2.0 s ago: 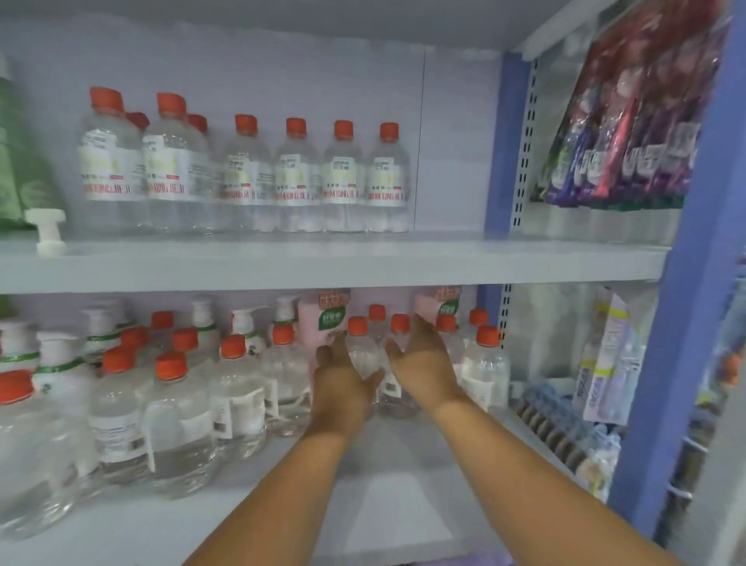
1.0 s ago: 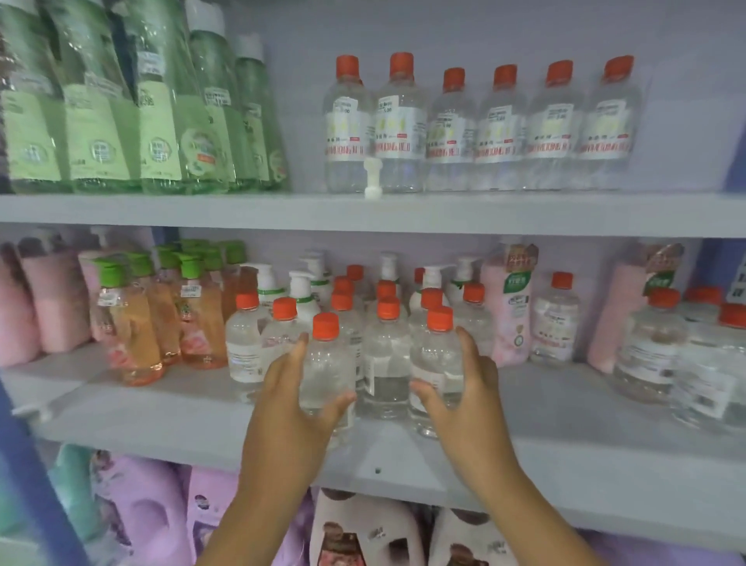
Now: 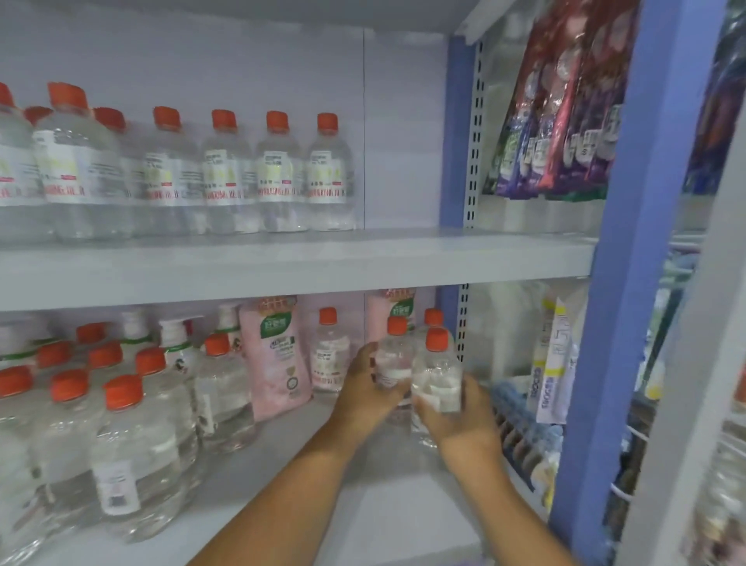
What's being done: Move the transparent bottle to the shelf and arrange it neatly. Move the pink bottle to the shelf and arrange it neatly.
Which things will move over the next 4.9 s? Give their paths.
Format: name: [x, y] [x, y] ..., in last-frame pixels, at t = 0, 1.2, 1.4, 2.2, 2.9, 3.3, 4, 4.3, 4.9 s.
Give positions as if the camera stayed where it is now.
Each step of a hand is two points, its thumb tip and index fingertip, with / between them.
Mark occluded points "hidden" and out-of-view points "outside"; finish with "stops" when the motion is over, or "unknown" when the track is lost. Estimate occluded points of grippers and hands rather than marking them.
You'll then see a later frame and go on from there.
clear bottle with red cap: [395, 364] outside outside outside stops
clear bottle with red cap: [436, 387] [25, 525] [16, 509] [38, 506] [38, 506] [38, 506] [38, 506] [38, 506] hidden
pink pump bottle: [276, 356] [276, 356] [276, 356] [276, 356] [296, 364] [287, 404] [268, 408] [259, 419] outside
pink pump bottle: [388, 317] [388, 317] [388, 317] [388, 317] [388, 317] [390, 342] [376, 393] [362, 408] outside
left hand: [415, 382]/[388, 346] outside outside [292, 389]/[263, 352] [335, 311]/[297, 304] [307, 346]/[272, 315] [288, 418]/[241, 397] [276, 436]/[243, 409] unknown
right hand: [415, 399]/[431, 386] outside/[75, 469] outside/[87, 460] [397, 370]/[433, 356] [412, 359]/[448, 339] [358, 294]/[407, 278] [338, 387]/[405, 314] [323, 458]/[366, 395] outside

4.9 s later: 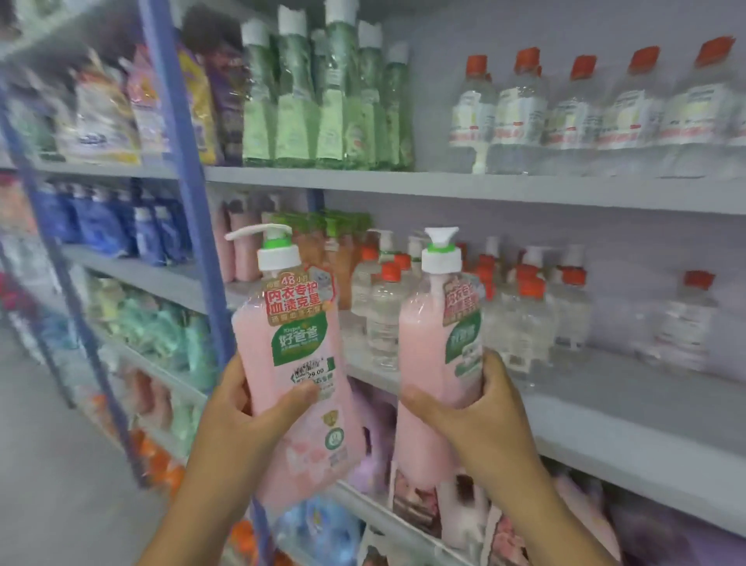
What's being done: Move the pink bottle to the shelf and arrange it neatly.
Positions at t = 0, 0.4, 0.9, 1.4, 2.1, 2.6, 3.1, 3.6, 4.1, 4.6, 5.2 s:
pink pump bottle: [297, 379] [3, 354] [20, 303] [103, 253] [148, 232] stops
pink pump bottle: [441, 368] [177, 323] [115, 285] [150, 244] [172, 239] stops
pink pump bottle: hidden hidden [212, 228] [212, 228] [212, 228] [207, 239] [221, 245] [215, 243] [210, 241] [210, 241] [219, 250]
pink pump bottle: hidden hidden hidden [264, 240] [264, 240] [264, 240] [255, 234] [244, 231] [238, 227] [218, 217] [126, 188]
left hand: [312, 398]/[293, 356] outside [14, 299]/[8, 282] [107, 253]/[94, 239] [136, 231]/[133, 221] [192, 244]/[193, 223] [221, 248]/[212, 223] [206, 244]/[211, 221] [209, 246]/[196, 217] [202, 245]/[201, 218] [216, 252]/[209, 223]
right hand: [408, 404]/[446, 356] [111, 349]/[181, 322] [65, 296]/[121, 282] [120, 253]/[152, 238] [152, 244]/[187, 234] [253, 238]/[269, 237] [257, 243]/[279, 246] [263, 248]/[289, 247] [286, 255]/[298, 247] [269, 255]/[299, 255] [223, 244]/[242, 233]

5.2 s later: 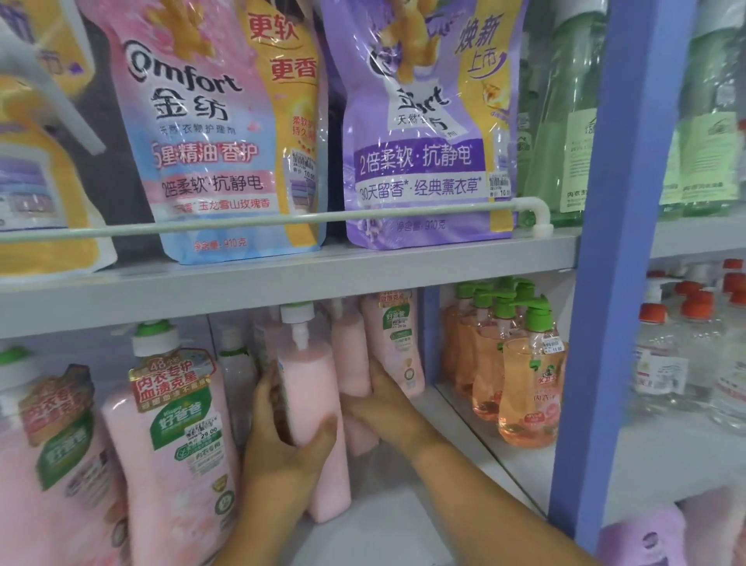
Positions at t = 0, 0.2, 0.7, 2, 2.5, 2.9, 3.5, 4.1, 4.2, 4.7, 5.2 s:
pink pump bottle: [177, 449] [177, 449] [177, 449] [177, 449] [177, 449] [177, 449] [177, 449] [185, 448] [187, 447] [225, 437] [378, 421]
pink pump bottle: [311, 411] [311, 416] [316, 415] [408, 388] [423, 369] stops
pink pump bottle: [353, 376] [370, 384] [415, 371] hidden [388, 355] stops
pink pump bottle: [268, 344] [268, 344] [268, 344] [268, 344] [268, 344] [268, 344] [268, 344] [282, 372] [286, 374] [321, 382] [307, 375]
left hand: [332, 417]/[280, 363] [327, 420]/[282, 365] [345, 422]/[295, 371] [393, 399]/[402, 382] [354, 349]/[353, 344] [372, 346]/[393, 361] [372, 373]/[362, 359] [190, 521]/[127, 469] [212, 531]/[129, 477] [244, 484]/[181, 441] [341, 490]/[341, 439]
right hand: [325, 395]/[336, 356] [357, 415]/[364, 368] [421, 381]/[428, 360] [420, 384]/[439, 360] [389, 429]/[454, 371] [398, 427]/[445, 372] [393, 426]/[450, 373] [264, 396]/[285, 368] [276, 401]/[299, 373] [303, 429]/[340, 415] [327, 467]/[400, 384]

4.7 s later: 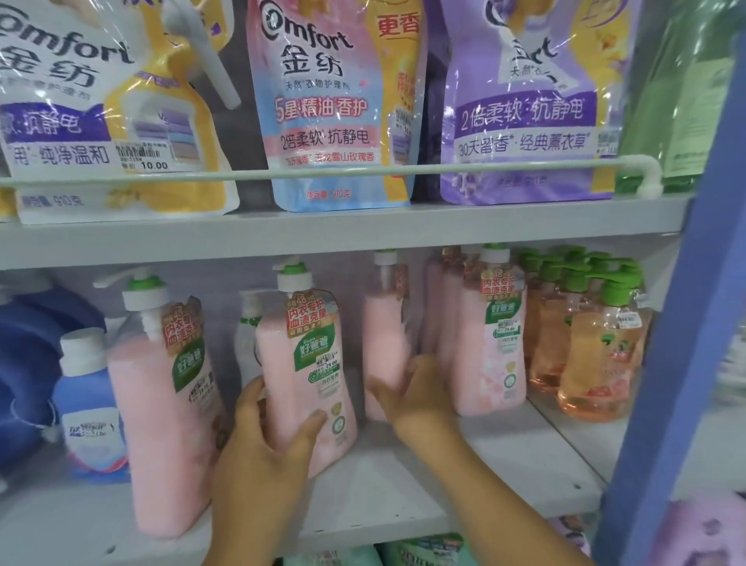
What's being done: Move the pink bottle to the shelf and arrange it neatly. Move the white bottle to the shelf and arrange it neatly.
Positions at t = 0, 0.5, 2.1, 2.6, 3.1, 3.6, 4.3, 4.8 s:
pink pump bottle: [169, 408] [169, 408] hidden [319, 385] [400, 347] stops
pink pump bottle: [307, 376] [447, 375] hidden [403, 329] hidden hidden hidden hidden
white pump bottle with green collar: [248, 344] [248, 344] [248, 344] [248, 344] [248, 344] [248, 344] [248, 344] [262, 355]
left hand: [325, 416]/[273, 374] [411, 432]/[411, 388] unknown
right hand: [369, 379]/[401, 372] [402, 408]/[468, 345] unknown

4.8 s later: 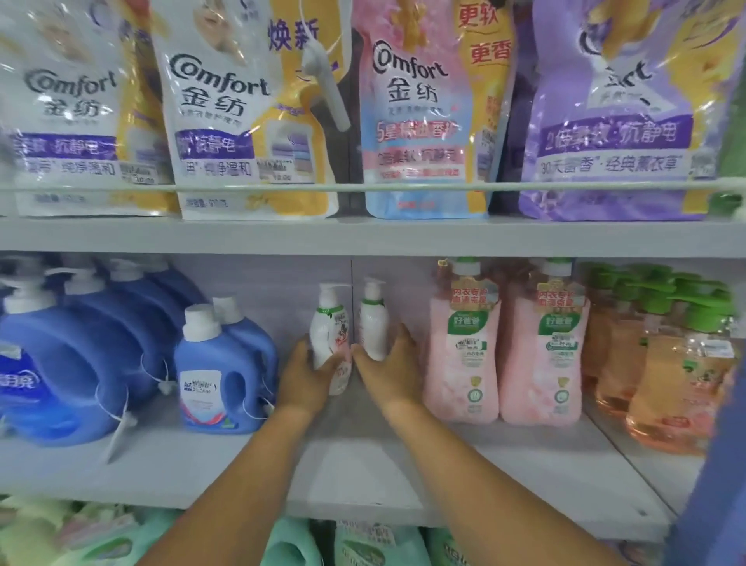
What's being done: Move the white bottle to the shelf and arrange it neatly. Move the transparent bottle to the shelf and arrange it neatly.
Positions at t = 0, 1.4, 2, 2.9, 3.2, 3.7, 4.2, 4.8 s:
white pump bottle with green collar: [331, 343] outside outside outside outside outside stops
white pump bottle with green collar: [374, 327] outside outside outside outside outside outside outside
left hand: [343, 353]/[325, 343] outside outside outside outside outside outside outside
right hand: [347, 349]/[383, 330] outside outside outside outside outside outside outside

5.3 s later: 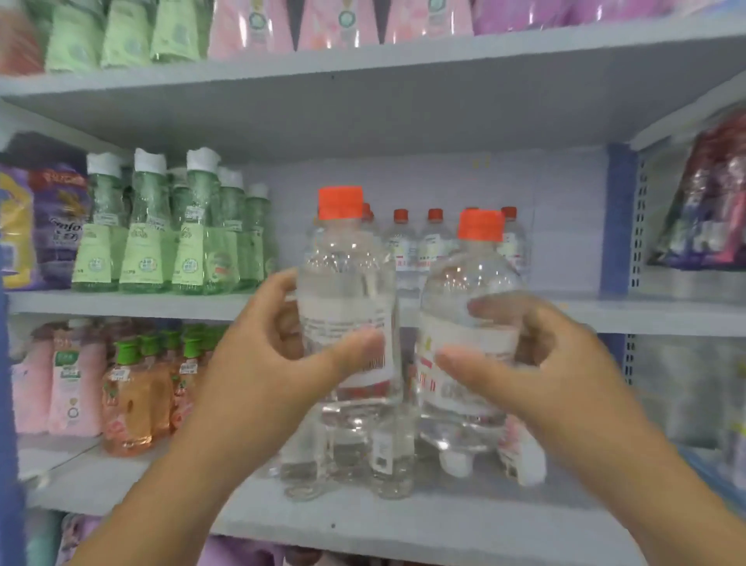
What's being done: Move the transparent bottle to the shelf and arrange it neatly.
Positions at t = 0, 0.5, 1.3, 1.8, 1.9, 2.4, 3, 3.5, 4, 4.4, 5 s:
clear bottle with red cap: [303, 455] [303, 455] [303, 455] [303, 455] [303, 455] [303, 455] [303, 455] [303, 455] [303, 455] [313, 446] [504, 344]
clear bottle with red cap: [392, 453] [392, 453] [392, 453] [392, 453] [392, 453] [392, 453] [392, 453] [392, 453] [392, 453] [392, 448] [665, 383]
clear bottle with red cap: [347, 313] [411, 248] [402, 255] [403, 256] [404, 257] [399, 255] [399, 255] [397, 244] stops
clear bottle with red cap: [469, 336] [506, 243] [440, 253] [441, 255] [442, 255] [438, 254] [437, 254] [439, 246] stops
left hand: [378, 350]/[342, 281] [460, 244]/[402, 229] [419, 222]/[411, 204] [406, 213]/[401, 221] [411, 213]/[401, 221] [413, 211]/[400, 212] [409, 208]/[401, 207] [369, 191]/[367, 182] [322, 450]/[291, 422] [331, 468]/[304, 445] [589, 398]/[505, 298]
right hand: [448, 371]/[463, 304] [483, 248]/[497, 242] [427, 263]/[441, 251] [426, 214]/[449, 225] [430, 214]/[448, 224] [431, 209]/[432, 210] [431, 211]/[432, 212] [429, 176]/[434, 157] [381, 445]/[411, 415] [367, 456]/[392, 435] [653, 409]/[624, 345]

